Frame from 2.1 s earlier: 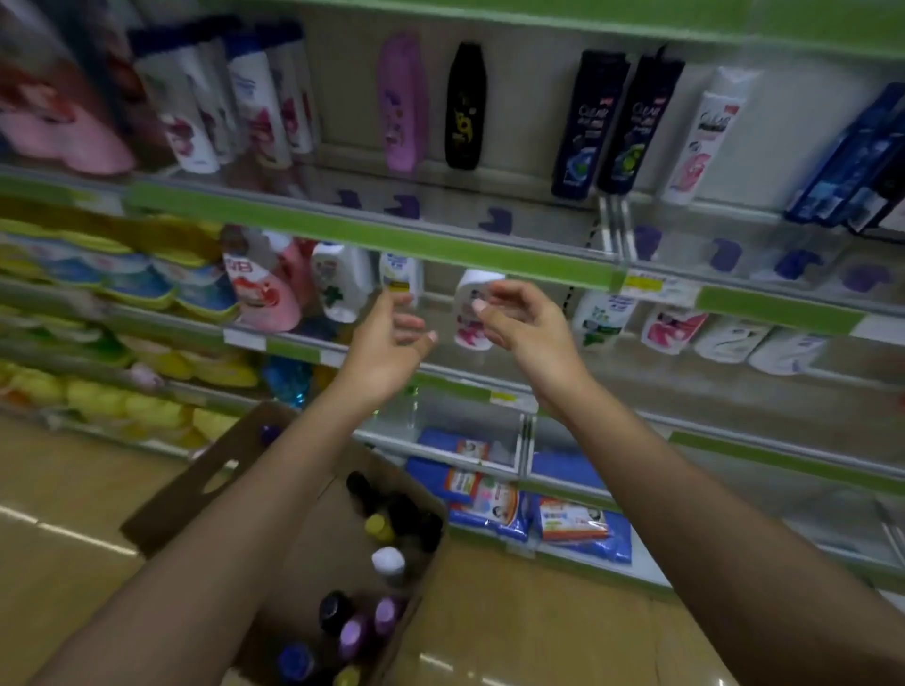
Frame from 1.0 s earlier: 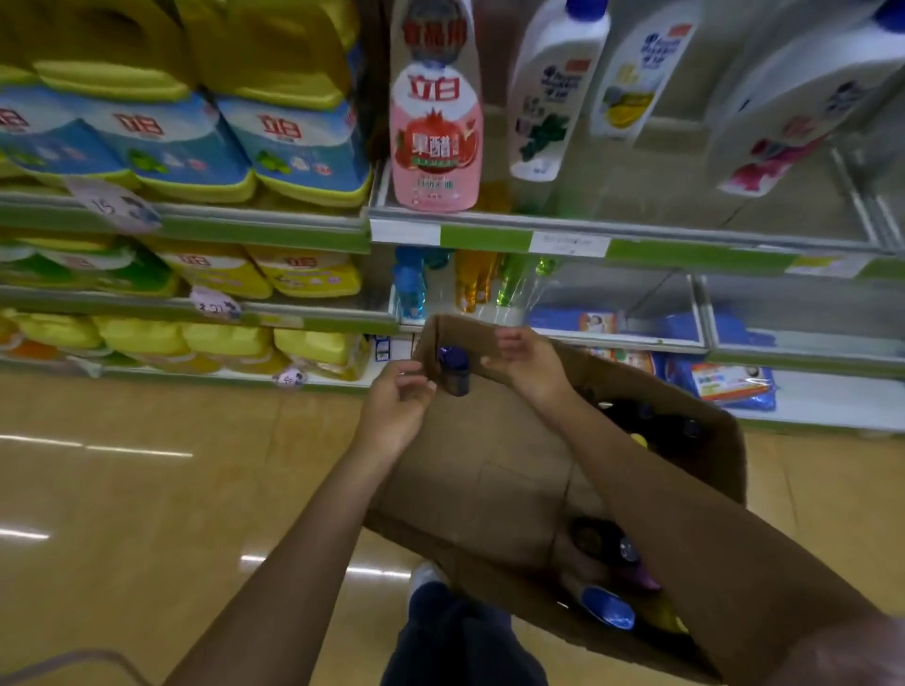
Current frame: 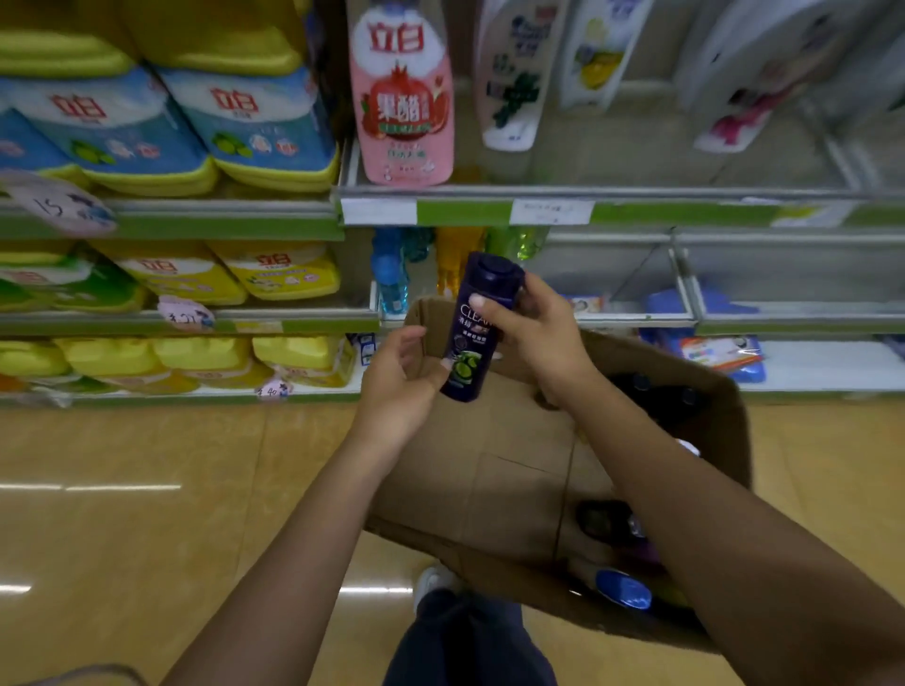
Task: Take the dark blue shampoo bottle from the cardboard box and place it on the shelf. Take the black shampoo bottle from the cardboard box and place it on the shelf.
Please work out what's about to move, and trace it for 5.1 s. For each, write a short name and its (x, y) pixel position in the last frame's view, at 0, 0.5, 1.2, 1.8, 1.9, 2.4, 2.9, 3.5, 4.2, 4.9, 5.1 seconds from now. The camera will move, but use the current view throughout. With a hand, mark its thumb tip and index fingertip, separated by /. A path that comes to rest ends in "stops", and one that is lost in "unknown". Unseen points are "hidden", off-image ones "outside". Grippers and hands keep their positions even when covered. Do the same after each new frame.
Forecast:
dark blue Clear shampoo bottle: (478, 328) (828, 40) hidden hidden hidden hidden outside outside outside outside outside
left hand: (449, 355)/(427, 319) (751, 205)/(692, 166) unknown
right hand: (475, 305)/(483, 278) outside unknown

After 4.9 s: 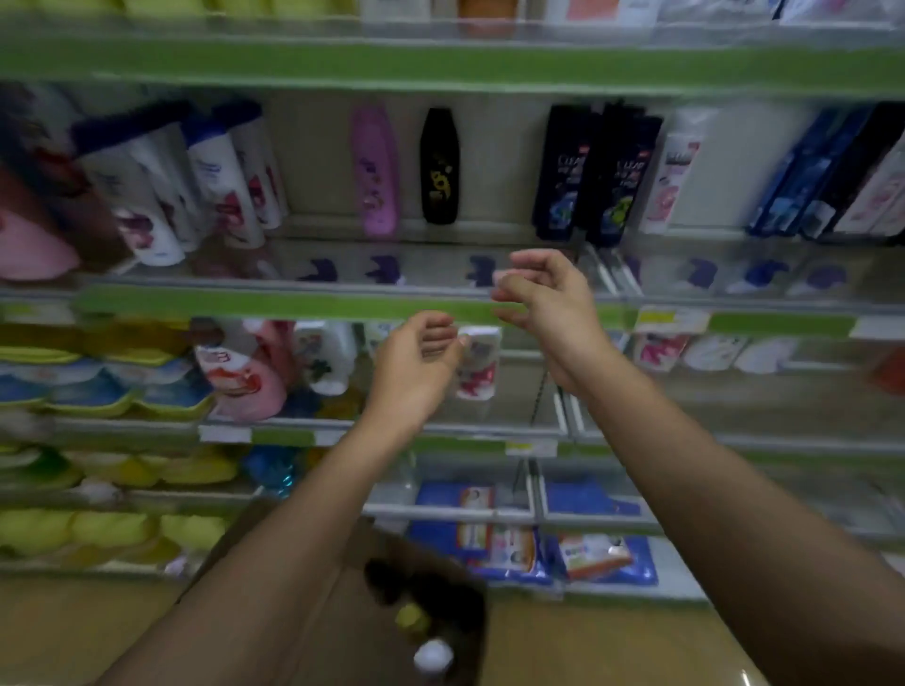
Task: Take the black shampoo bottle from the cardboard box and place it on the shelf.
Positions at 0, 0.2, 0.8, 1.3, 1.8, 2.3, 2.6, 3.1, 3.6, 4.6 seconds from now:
black sunflower shampoo bottle: (382, 579) (382, 579) (382, 579) (379, 578) (366, 573) (313, 497) (293, 452) (267, 379) (287, 342) (452, 215)
left hand: (465, 336)/(455, 321) (369, 452)/(365, 436) (255, 607)/(258, 588) (261, 584)/(266, 569) (267, 589)/(275, 569) (251, 556)/(272, 507) (215, 513)/(239, 483) (156, 446)/(164, 420) (166, 420)/(200, 389) (429, 260)/(427, 246)
right hand: (498, 279)/(509, 263) (394, 404)/(402, 387) (335, 547)/(343, 534) (354, 578)/(374, 548) (342, 560)/(352, 542) (263, 472)/(271, 452) (215, 400)/(236, 380) (212, 315)/(193, 332) (195, 291)/(185, 272) (443, 180)/(443, 168)

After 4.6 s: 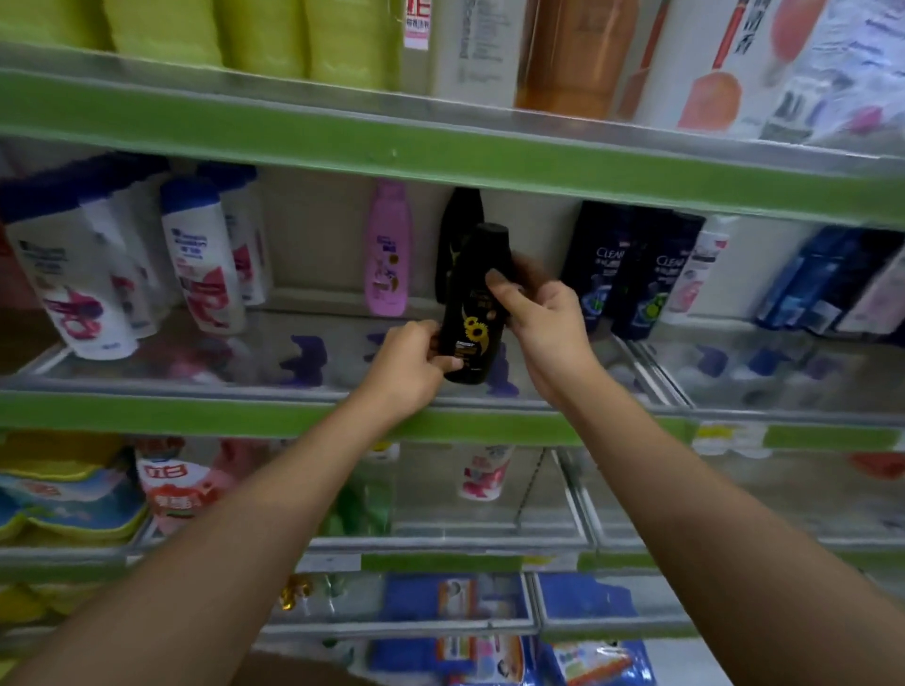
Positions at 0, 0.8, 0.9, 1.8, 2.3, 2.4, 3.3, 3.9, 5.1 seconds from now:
black sunflower shampoo bottle: (474, 304) (467, 261) (465, 260) (467, 216) stops
black sunflower shampoo bottle: outside outside outside outside outside outside outside outside (216, 593)
left hand: (458, 363)/(453, 345) (452, 309)/(445, 292) (449, 308)/(444, 291) (440, 347)/(432, 335) outside outside outside outside outside
right hand: (490, 280)/(485, 264) (474, 237)/(483, 221) (472, 237)/(480, 221) (464, 301)/(476, 289) (368, 677)/(380, 658) outside outside outside (141, 638)/(167, 555)

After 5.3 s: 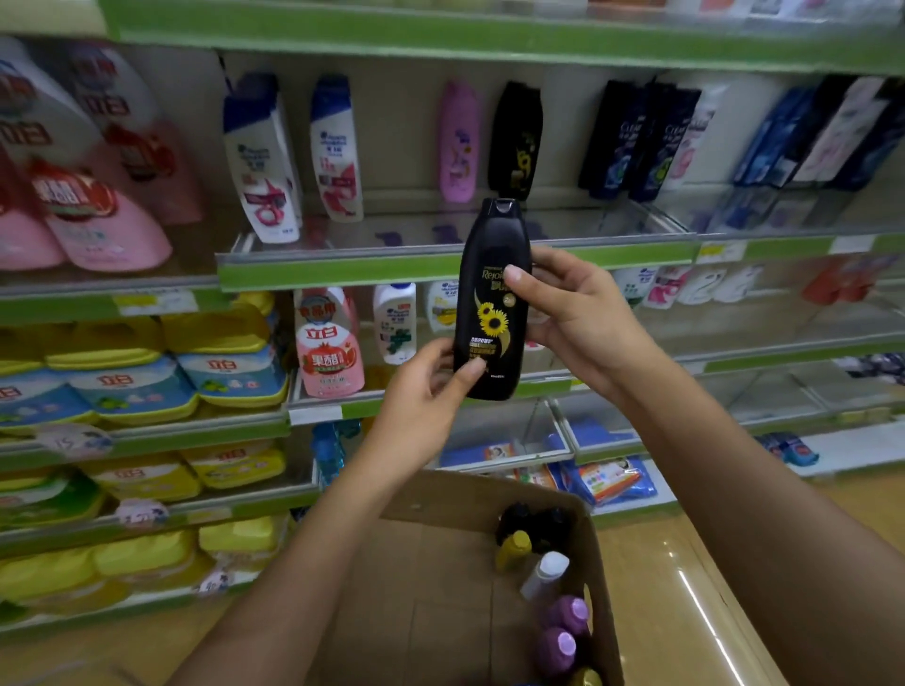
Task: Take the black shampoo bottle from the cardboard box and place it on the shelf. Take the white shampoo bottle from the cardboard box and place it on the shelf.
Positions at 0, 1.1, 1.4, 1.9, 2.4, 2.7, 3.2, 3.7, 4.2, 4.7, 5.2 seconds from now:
black sunflower shampoo bottle: (492, 300) (584, 163) (554, 168) (537, 158) stops
white shampoo bottle with blue cap: outside outside outside outside outside outside outside outside outside (516, 681) (504, 579)
left hand: (486, 361)/(483, 339) (561, 217)/(549, 207) (535, 217)/(525, 209) (520, 205)/(508, 198) (515, 204)/(507, 196) (520, 206)/(492, 182) (510, 296)/(497, 262) (454, 493)/(448, 457) (461, 640)/(456, 607) (456, 656)/(450, 627) (490, 634)/(493, 604)
right hand: (507, 278)/(498, 256) (582, 159)/(576, 138) (554, 164)/(550, 148) (540, 151)/(538, 136) (543, 141)/(537, 130) (547, 158)/(556, 141) (554, 246)/(560, 226) (504, 444)/(508, 421) (512, 613)/(507, 597) outside/(513, 672) (521, 549)/(512, 529)

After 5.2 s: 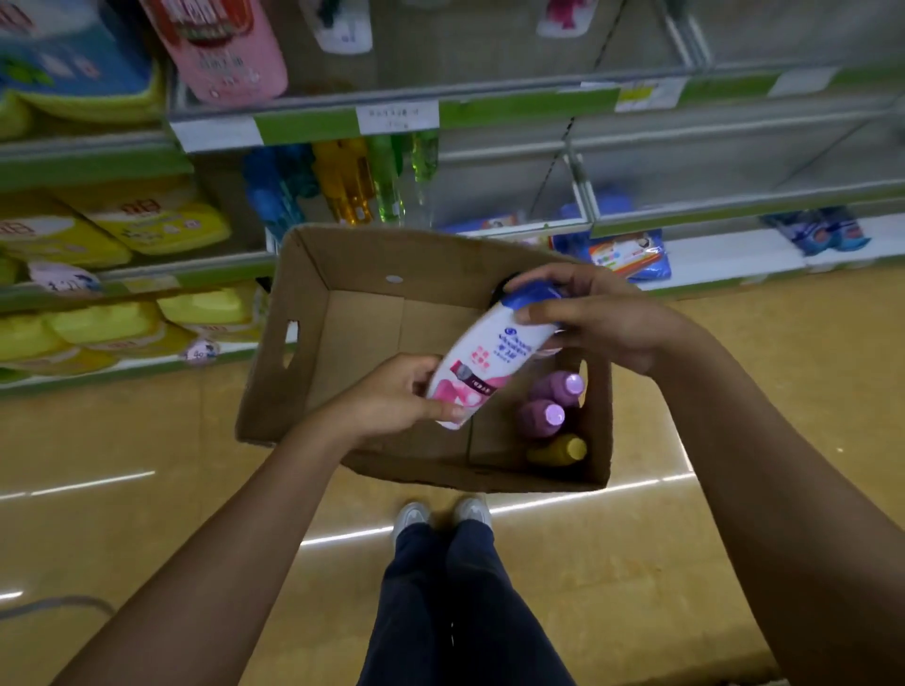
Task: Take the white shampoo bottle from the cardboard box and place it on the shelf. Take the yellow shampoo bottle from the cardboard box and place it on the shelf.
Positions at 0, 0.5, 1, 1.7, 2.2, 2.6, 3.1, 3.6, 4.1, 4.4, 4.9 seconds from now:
white shampoo bottle with blue cap: (489, 356) (470, 48) outside hidden outside outside outside outside stops
left hand: (466, 414)/(474, 383) (466, 199)/(447, 177) outside unknown
right hand: (517, 320)/(506, 296) outside unknown

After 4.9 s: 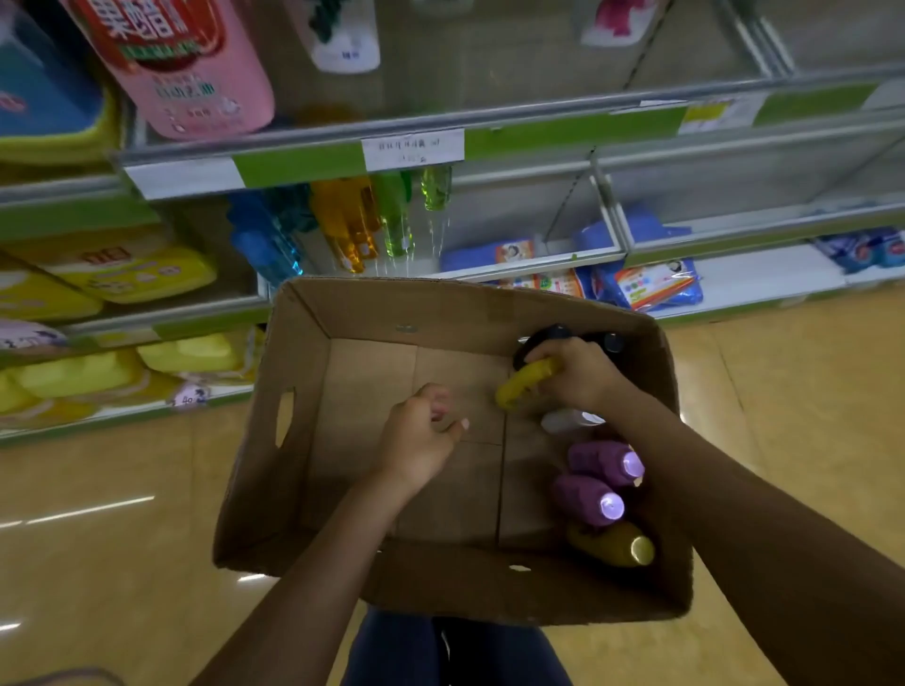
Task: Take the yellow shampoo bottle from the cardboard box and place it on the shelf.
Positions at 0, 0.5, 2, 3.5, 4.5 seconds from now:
yellow shampoo bottle: (526, 382) (532, 255) hidden outside outside
left hand: (467, 416)/(452, 389) (526, 351)/(519, 297) unknown
right hand: (536, 381)/(523, 360) (584, 191)/(564, 143) unknown

